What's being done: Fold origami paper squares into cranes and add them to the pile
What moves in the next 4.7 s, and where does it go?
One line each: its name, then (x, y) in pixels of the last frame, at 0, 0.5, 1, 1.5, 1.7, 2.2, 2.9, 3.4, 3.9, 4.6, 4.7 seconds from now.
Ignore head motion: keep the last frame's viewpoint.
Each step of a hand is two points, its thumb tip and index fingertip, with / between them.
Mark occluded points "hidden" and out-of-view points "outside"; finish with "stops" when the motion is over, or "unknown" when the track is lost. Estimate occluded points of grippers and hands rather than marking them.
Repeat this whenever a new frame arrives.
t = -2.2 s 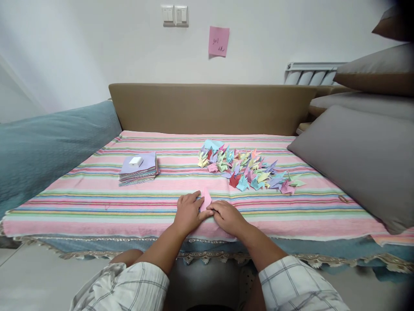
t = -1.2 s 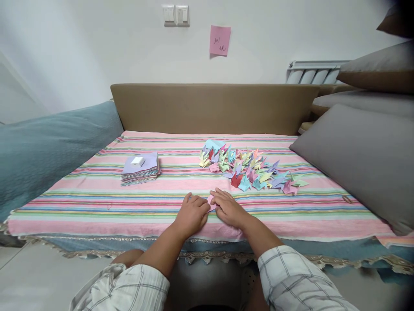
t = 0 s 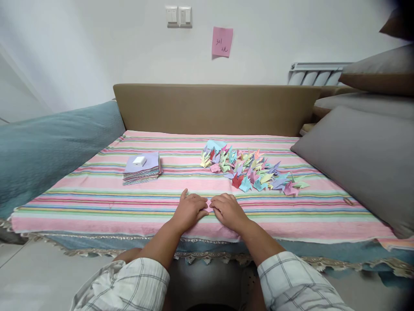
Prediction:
pink origami paper being folded: (209, 206) (208, 204) (208, 204) (208, 203) (208, 204) (209, 204) (210, 205) (216, 203) (216, 195) (216, 199) (215, 199)
right hand: (215, 209)/(210, 207) (212, 209)/(212, 211) (212, 205)/(211, 207) (212, 205)/(211, 205) (213, 204)/(211, 205) (216, 206)/(210, 203) (217, 206)/(210, 207) (228, 204)/(220, 204) (224, 202)/(223, 194) (218, 198)/(220, 196) (217, 199)/(220, 197)

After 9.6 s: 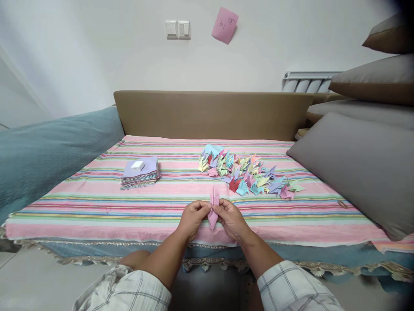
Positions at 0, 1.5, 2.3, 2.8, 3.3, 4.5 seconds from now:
left hand: (213, 205)/(212, 208) (207, 208)/(206, 209) (206, 210)/(210, 199) (207, 212)/(210, 198) (206, 218)/(213, 209) (210, 206)/(204, 214)
right hand: (214, 206)/(214, 205) (211, 207)/(214, 208) (212, 210)/(210, 202) (212, 210)/(211, 200) (219, 214)/(211, 210) (214, 205)/(215, 209)

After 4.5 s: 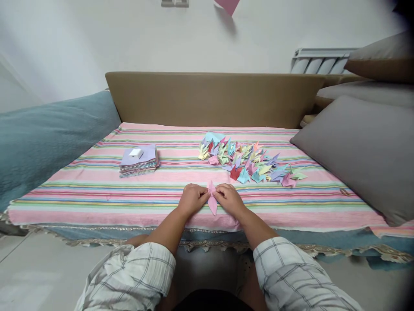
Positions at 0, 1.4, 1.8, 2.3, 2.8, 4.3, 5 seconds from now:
left hand: (210, 193)/(204, 201) (208, 195)/(208, 186) (208, 195)/(208, 187) (211, 194)/(204, 179) (211, 190)/(209, 188) stops
right hand: (214, 193)/(215, 196) (213, 193)/(210, 188) (213, 193)/(211, 187) (213, 192)/(216, 184) (214, 190)/(213, 189) stops

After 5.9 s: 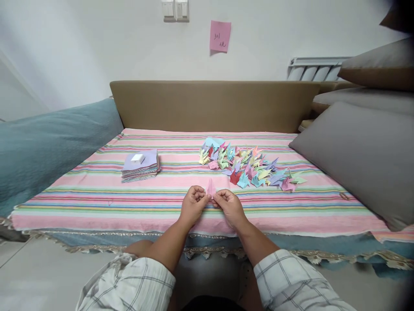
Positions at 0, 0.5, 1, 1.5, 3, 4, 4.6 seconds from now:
left hand: (211, 196)/(204, 191) (210, 195)/(207, 198) (209, 193)/(206, 196) (211, 194)/(208, 198) (213, 198)/(216, 199) (211, 197)/(212, 198) (212, 197)/(210, 198)

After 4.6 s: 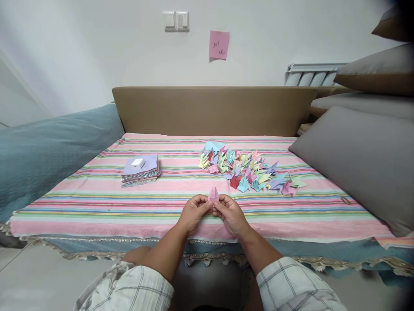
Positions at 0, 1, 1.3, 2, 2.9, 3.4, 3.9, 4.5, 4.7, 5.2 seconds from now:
pink origami paper being folded: (213, 196) (215, 202) (215, 203) (214, 205) (213, 203) (211, 202) (210, 204) (212, 209) (213, 212) (214, 214)
left hand: (213, 202)/(211, 203) (213, 205)/(214, 200) (214, 207)/(214, 202) (214, 208)/(212, 209) (211, 200)/(206, 205) (213, 204)/(210, 208) (214, 202)/(214, 205) (215, 208)/(214, 211) (217, 212)/(215, 215) (217, 215)/(215, 219)
right hand: (215, 202)/(214, 200) (212, 209)/(213, 207) (212, 210)/(212, 207) (212, 215)/(215, 212) (211, 208)/(211, 206) (209, 209)/(218, 201) (219, 203)/(219, 202) (216, 208)/(215, 199) (216, 211)/(213, 198) (217, 213)/(219, 206)

